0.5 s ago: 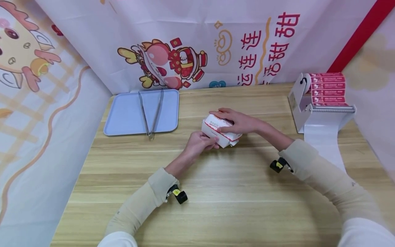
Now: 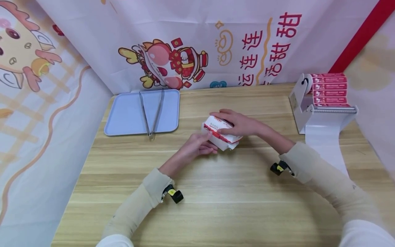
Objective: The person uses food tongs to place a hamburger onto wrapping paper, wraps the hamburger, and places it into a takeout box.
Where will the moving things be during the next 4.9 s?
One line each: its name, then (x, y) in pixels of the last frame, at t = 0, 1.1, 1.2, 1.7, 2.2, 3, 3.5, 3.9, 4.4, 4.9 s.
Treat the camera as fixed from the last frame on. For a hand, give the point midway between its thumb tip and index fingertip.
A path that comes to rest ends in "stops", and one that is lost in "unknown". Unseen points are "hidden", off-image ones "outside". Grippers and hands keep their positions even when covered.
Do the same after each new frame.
left hand: (211, 138) (211, 148) (211, 149) (211, 150) (212, 150) (212, 150) (211, 151) (211, 151) (211, 150) (201, 151)
right hand: (211, 123) (204, 136) (204, 137) (204, 138) (205, 137) (204, 138) (203, 139) (203, 139) (203, 137) (209, 137)

